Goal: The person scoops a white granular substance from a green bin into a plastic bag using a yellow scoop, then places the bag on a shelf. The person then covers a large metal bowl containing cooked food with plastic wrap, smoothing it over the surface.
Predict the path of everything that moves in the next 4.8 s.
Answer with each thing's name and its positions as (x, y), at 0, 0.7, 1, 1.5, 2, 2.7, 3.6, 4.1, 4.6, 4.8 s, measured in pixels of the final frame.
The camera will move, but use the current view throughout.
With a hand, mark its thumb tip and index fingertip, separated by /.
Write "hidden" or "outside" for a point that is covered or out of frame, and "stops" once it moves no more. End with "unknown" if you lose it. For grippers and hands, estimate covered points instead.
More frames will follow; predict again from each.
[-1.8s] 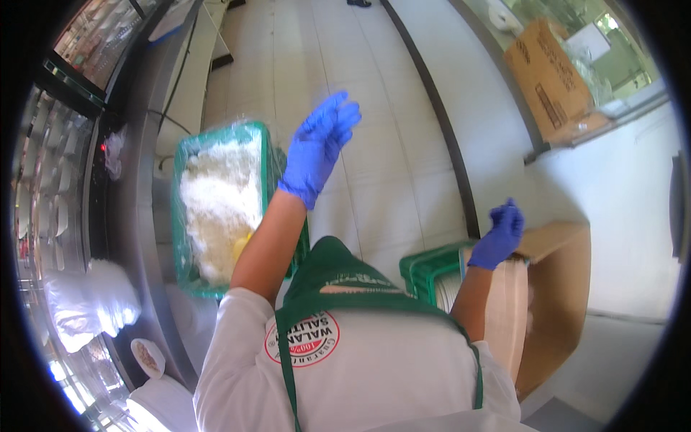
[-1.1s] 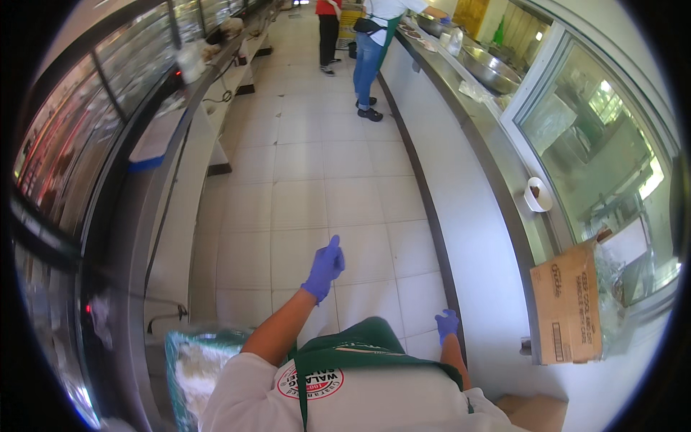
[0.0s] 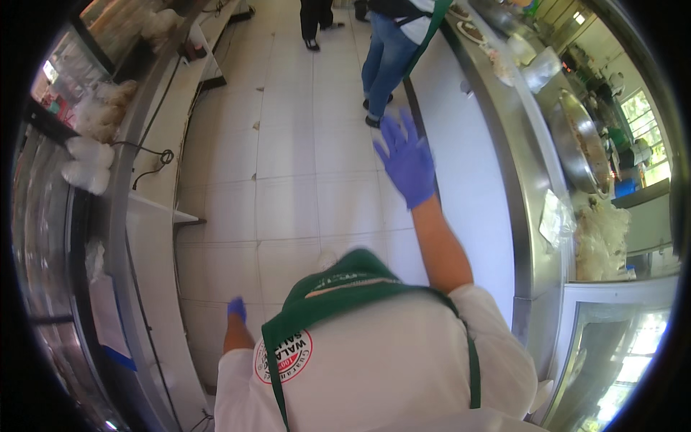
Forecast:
left hand: (241, 303)/(241, 302) (233, 162)/(233, 166) (210, 139)/(210, 144) outside/(240, 2) (230, 23)/(231, 24) outside outside unknown
right hand: (429, 135)/(401, 113) outside outside outside outside outside outside outside outside outside

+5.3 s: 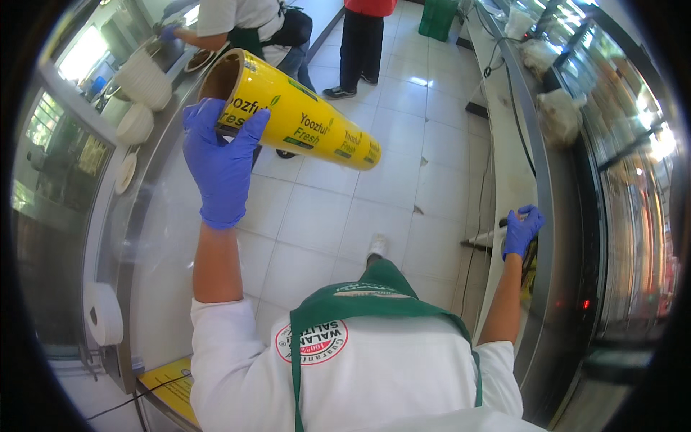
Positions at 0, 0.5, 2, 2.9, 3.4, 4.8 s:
yellow roll of plastic wrap: (297, 117) (345, 6) outside outside outside outside
left hand: (268, 119)/(241, 119) (335, 11)/(321, 7) outside outside outside outside
right hand: (513, 213)/(522, 212) (442, 58)/(447, 61) outside outside outside outside

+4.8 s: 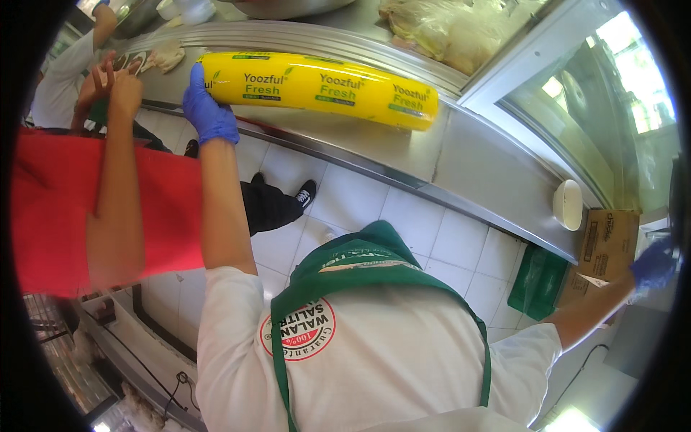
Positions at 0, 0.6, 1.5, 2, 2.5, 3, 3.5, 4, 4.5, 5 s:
yellow roll of plastic wrap: (321, 86) (300, 88) (297, 81) (299, 85) (288, 77) (285, 69) (297, 68) (290, 87) (284, 70) (282, 74)
clear flat plastic bag: (656, 238) (630, 235) stops
metal serving spoon: hidden outside outside (325, 1) stops
left hand: (196, 66)/(204, 66) (204, 66)/(207, 76) (217, 66)/(222, 76) (220, 68)/(222, 74) (237, 68)/(224, 42) (206, 72)/(208, 65) (237, 75)/(237, 52) (215, 77)/(216, 70) (220, 79)/(211, 53) (272, 75)/(275, 64)

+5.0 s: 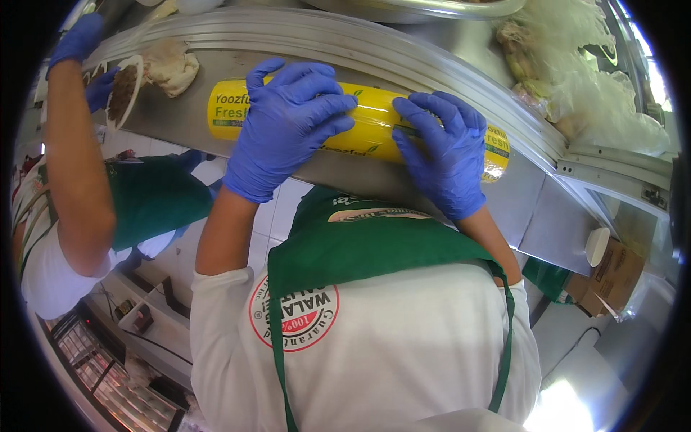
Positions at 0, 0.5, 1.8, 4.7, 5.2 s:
yellow roll of plastic wrap: (362, 122) (352, 109) (380, 98) (342, 22) (342, 22)
left hand: (344, 123)/(348, 103) (342, 128)/(351, 114) (330, 90)/(301, 78) unknown
right hand: (402, 133)/(402, 104) (370, 131)/(371, 112) (456, 126)/(481, 134) unknown

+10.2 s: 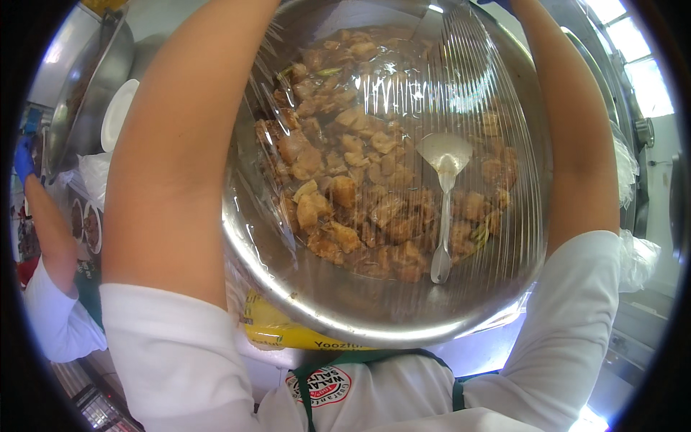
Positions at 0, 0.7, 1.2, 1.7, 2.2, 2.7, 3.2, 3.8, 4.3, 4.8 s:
yellow roll of plastic wrap: (356, 343) (356, 343) (356, 343) (356, 343) (356, 343) (356, 343) (356, 343) (350, 353) (351, 381) (359, 374)
left hand: outside outside outside outside outside outside (158, 218)/(102, 185) (274, 289)/(240, 267) (288, 319)/(256, 289) (271, 305)/(271, 292)
right hand: outside outside outside outside outside/(453, 1) outside (418, 364)/(418, 360) (260, 281)/(254, 264) (271, 312)/(263, 293) (260, 306)/(237, 298)

